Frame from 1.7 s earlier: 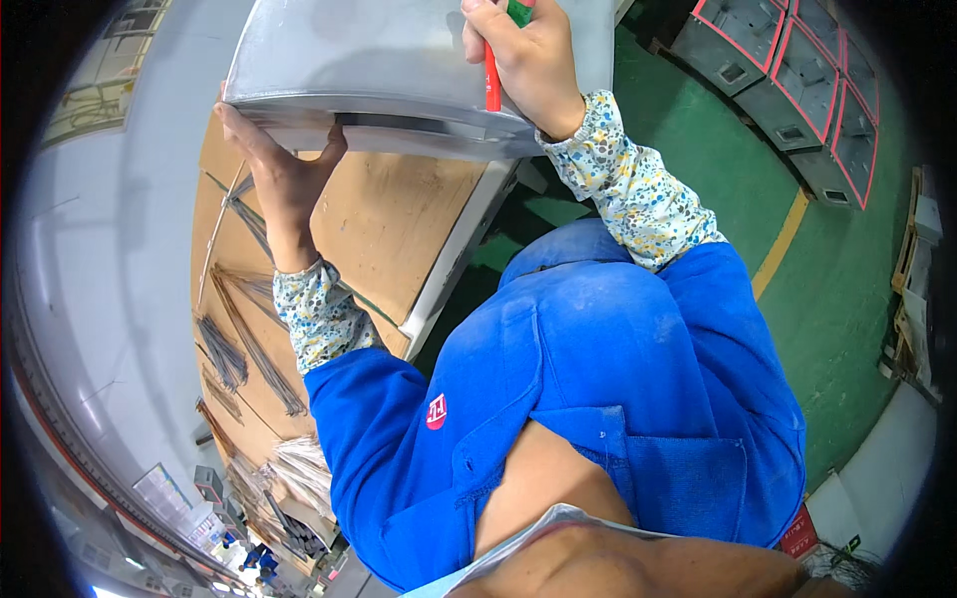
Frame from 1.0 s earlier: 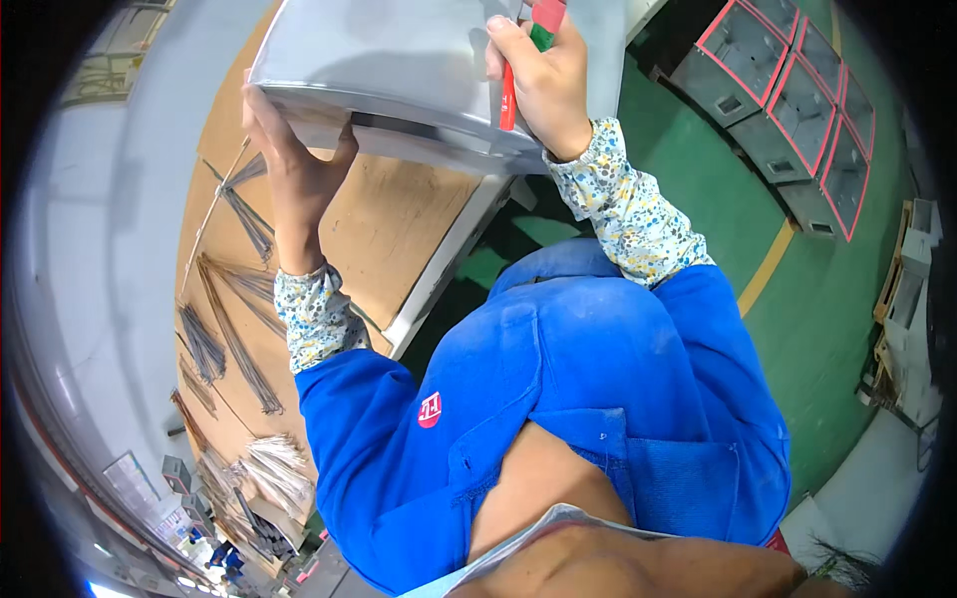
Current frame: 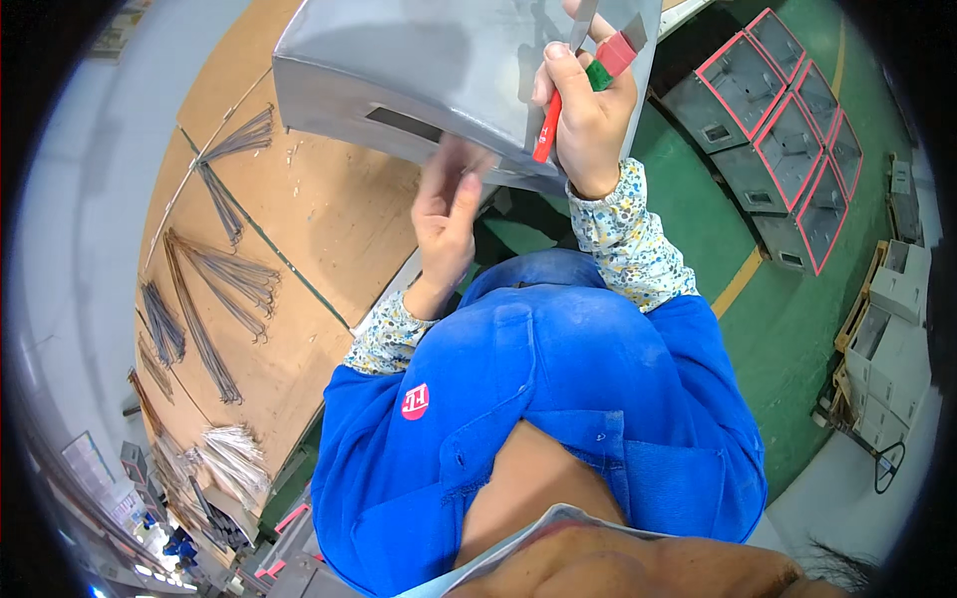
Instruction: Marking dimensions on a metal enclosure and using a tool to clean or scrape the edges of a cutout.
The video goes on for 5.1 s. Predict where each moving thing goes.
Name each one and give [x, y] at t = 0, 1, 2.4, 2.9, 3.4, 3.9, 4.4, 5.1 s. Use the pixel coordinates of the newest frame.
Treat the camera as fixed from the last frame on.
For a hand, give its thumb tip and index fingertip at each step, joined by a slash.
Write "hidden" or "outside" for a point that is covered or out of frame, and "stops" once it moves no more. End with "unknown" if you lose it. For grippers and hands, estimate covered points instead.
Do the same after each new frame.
gray metal enclosure with pink rim: [449, 78] [465, 76] [470, 101] [471, 108] [471, 116] [470, 107] [470, 100] [488, 106]
red-handled metal file: [564, 78] hidden [476, 219] [479, 223] [438, 242] [399, 219] stops
scraper with pink and green handle: [612, 58] hidden [484, 211] [485, 221] [446, 258] [437, 202] [466, 177] [494, 184]
left hand: [475, 178]/[461, 134] [252, 37]/[274, 63] [275, 23]/[303, 47] [273, 22]/[299, 52] [275, 23]/[297, 37] [273, 22]/[296, 57] [287, 26]/[306, 56] [298, 10]/[306, 65]
right hand: [559, 48]/[570, 14] [528, 213]/[515, 186] [467, 210]/[455, 229] [468, 212]/[456, 233] [430, 262]/[435, 279] [428, 211]/[442, 215] [461, 178]/[452, 197] [496, 184]/[487, 209]

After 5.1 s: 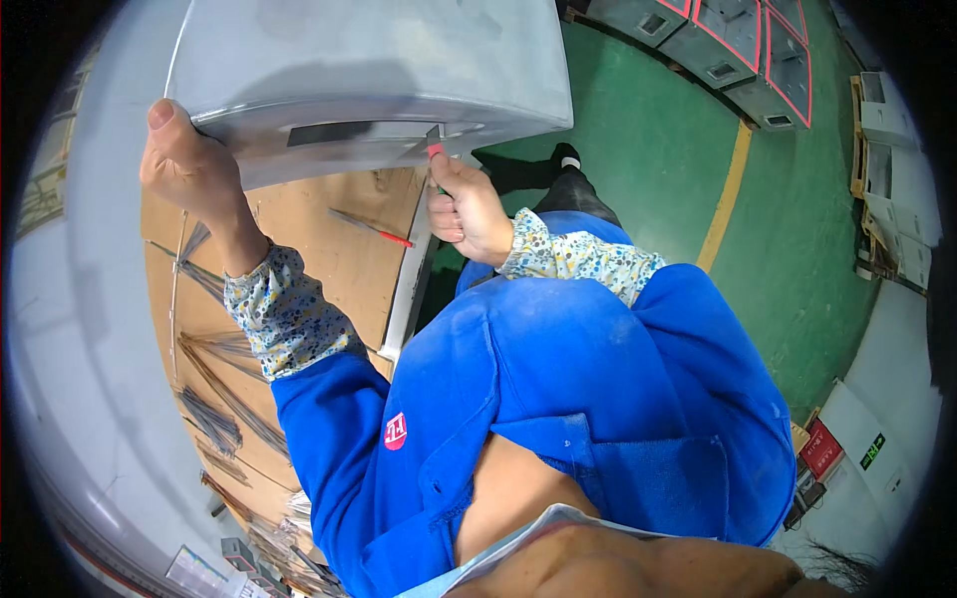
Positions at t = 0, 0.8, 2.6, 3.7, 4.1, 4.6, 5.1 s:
scraper with pink and green handle: [437, 154] [442, 154] [447, 168] [434, 159] [439, 158] [439, 160] [388, 231]
left hand: [154, 102]/[193, 138] [153, 101]/[190, 145] [155, 112]/[190, 143] [149, 107]/[191, 141] [157, 108]/[196, 141] [153, 110]/[190, 149] [177, 79]/[211, 116]
right hand: [439, 154]/[441, 181] [451, 150]/[450, 177] [438, 173]/[442, 176] [428, 160]/[432, 185] [434, 156]/[443, 186] [432, 159]/[442, 190] [392, 242]/[397, 227]

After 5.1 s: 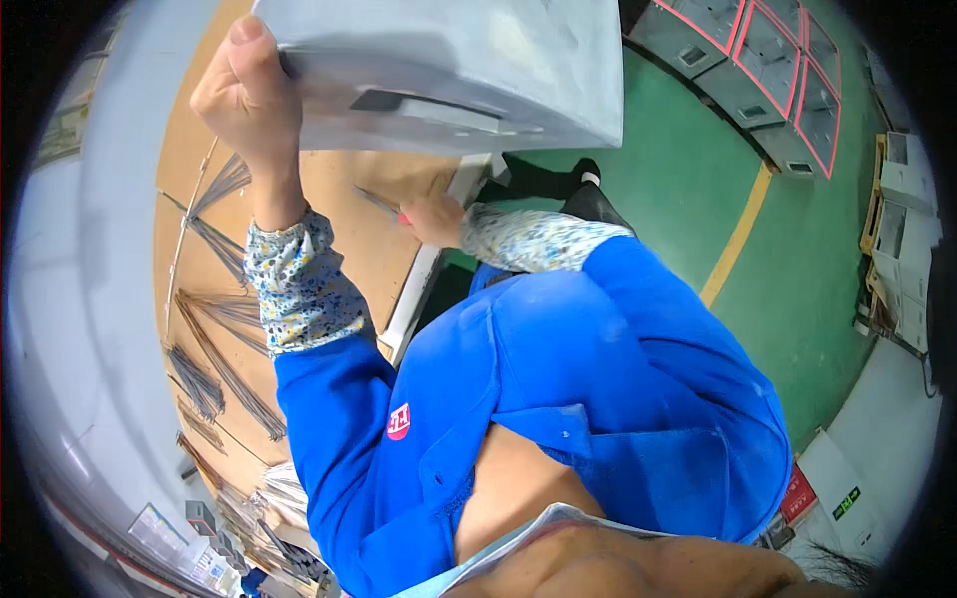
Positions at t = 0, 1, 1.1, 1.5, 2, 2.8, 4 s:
gray metal enclosure with pink rim: [449, 69] [441, 69] [441, 70] [436, 72] [443, 72] [425, 84] [418, 89]
red-handled metal file: [393, 209] [497, 201] [496, 199] [491, 200] [491, 200] [477, 212] [473, 190]
scraper with pink and green handle: [408, 218] [509, 212] [505, 209] [494, 211] [493, 206] [483, 225] [479, 199]
left hand: [240, 23]/[264, 70] [224, 31]/[257, 76] [225, 32]/[254, 76] [213, 38]/[242, 77] [210, 42]/[244, 68] [188, 71]/[224, 89] [179, 90]/[210, 89]
right hand: [411, 230]/[417, 216] [487, 215]/[488, 211] [485, 212]/[491, 209] [477, 213]/[488, 220] [476, 206]/[481, 216] [460, 216]/[457, 229] [470, 203]/[483, 205]

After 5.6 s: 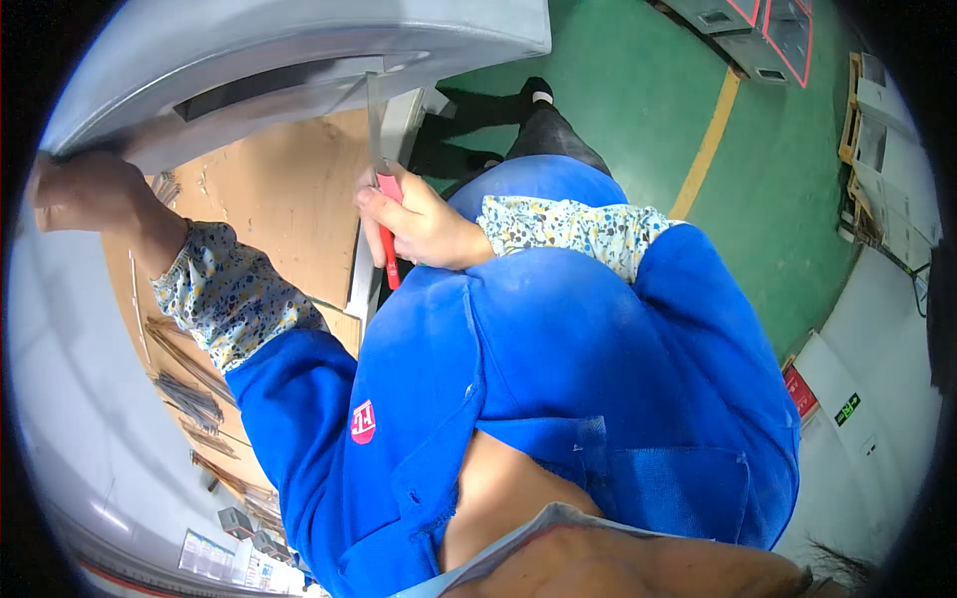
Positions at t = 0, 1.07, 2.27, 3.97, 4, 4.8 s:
gray metal enclosure with pink rim: [292, 48] [289, 55] [277, 58] [274, 32] [274, 29] [292, 36]
red-handled metal file: [381, 182] [376, 183] [374, 170] [408, 150] [405, 151] [249, 226]
scraper with pink and green handle: [390, 187] [388, 188] [401, 187] [437, 152] [433, 150] [264, 210]
right hand: [357, 188]/[359, 206] [359, 185]/[363, 201] [386, 180]/[373, 95] [405, 142]/[415, 181] [401, 142]/[413, 181] [236, 223]/[257, 259]

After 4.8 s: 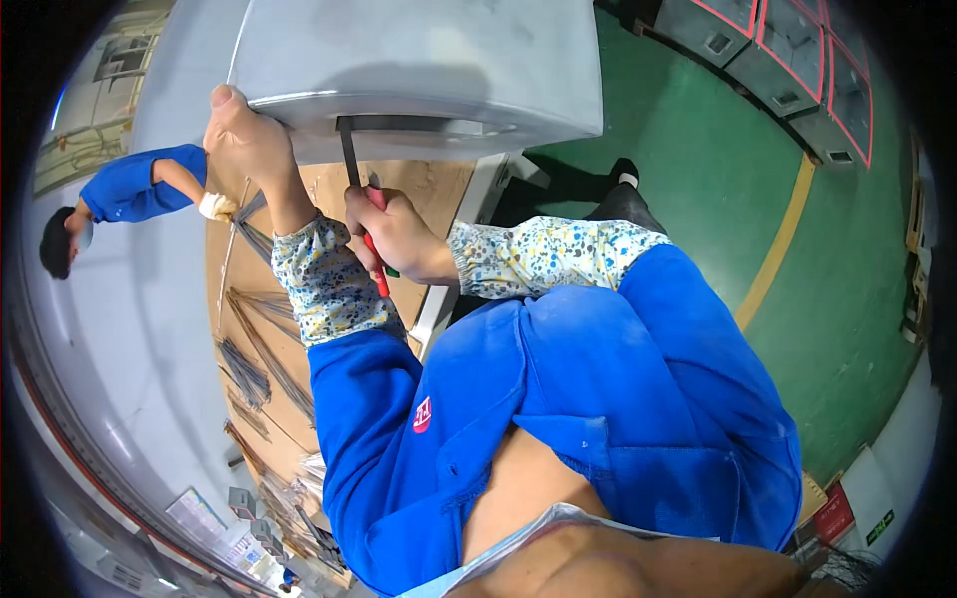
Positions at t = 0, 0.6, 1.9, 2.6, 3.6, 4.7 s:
gray metal enclosure with pink rim: [419, 75] [422, 74] [353, 95] [336, 113] [371, 104] outside
red-handled metal file: [360, 206] [402, 212] outside hidden hidden [201, 56]
scraper with pink and green handle: [375, 199] [418, 211] hidden hidden hidden [229, 52]
left hand: [220, 90]/[247, 120] [219, 98]/[239, 127] [242, 80]/[261, 76] [361, 141]/[342, 118] [442, 164]/[400, 159] [279, 190]/[295, 160]
right hand: [351, 202]/[360, 233] [390, 204]/[407, 240] [245, 8]/[242, 6] [231, 19]/[233, 20] [233, 13]/[222, 11] [235, 48]/[227, 49]

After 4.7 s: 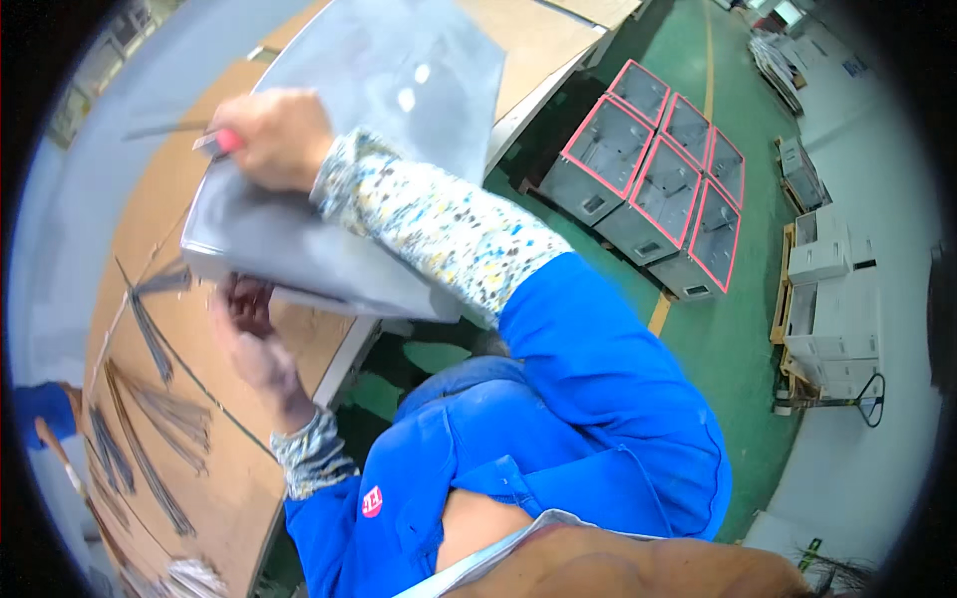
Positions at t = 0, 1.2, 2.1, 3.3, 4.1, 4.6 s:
gray metal enclosure with pink rim: [366, 157] [368, 157] [353, 141] [300, 167] [379, 72] [375, 78]
red-handled metal file: [202, 127] outside outside [503, 36] [468, 94] [465, 93]
scraper with pink and green handle: [224, 141] outside hidden hidden [472, 95] [449, 138]
left hand: [215, 301]/[234, 276] [287, 388]/[277, 376] [375, 451]/[350, 443] [272, 373]/[236, 426] [357, 68]/[345, 65] [359, 81]/[357, 87]
right hand: [231, 140]/[224, 135] outside [437, 28]/[434, 39] [477, 65]/[470, 71] [472, 95]/[465, 92] [453, 142]/[427, 133]

